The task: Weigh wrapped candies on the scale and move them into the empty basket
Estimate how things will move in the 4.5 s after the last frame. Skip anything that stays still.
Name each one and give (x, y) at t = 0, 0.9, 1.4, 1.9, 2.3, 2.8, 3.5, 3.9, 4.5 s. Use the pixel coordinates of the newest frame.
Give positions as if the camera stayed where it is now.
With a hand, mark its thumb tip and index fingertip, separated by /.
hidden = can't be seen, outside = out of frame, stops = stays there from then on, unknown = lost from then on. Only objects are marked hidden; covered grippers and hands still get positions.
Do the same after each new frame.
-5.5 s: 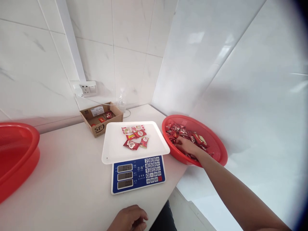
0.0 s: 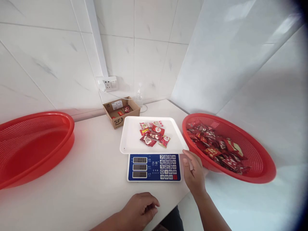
pink-red candy with white circle: (165, 141) (178, 139) (195, 141) hidden hidden hidden hidden hidden hidden
dark maroon wrapped candy: (154, 136) (154, 136) (154, 136) (154, 136) (157, 136) (158, 136) (161, 138) stops
right hand: (185, 159)/(182, 151) (176, 139)/(175, 130) (190, 142)/(190, 134) (161, 138)/(154, 133) (163, 138)/(154, 134) (161, 134)/(154, 129) (157, 138)/(151, 131) (198, 141)/(193, 134) (195, 145)/(191, 140)

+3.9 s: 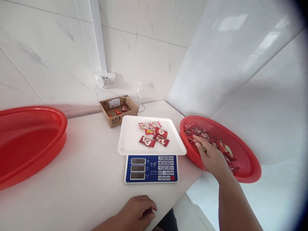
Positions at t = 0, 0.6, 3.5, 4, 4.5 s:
dark red candy with white label: hidden hidden hidden (195, 129) (169, 130)
right hand: (197, 143)/(192, 136) (193, 147)/(189, 142) unknown

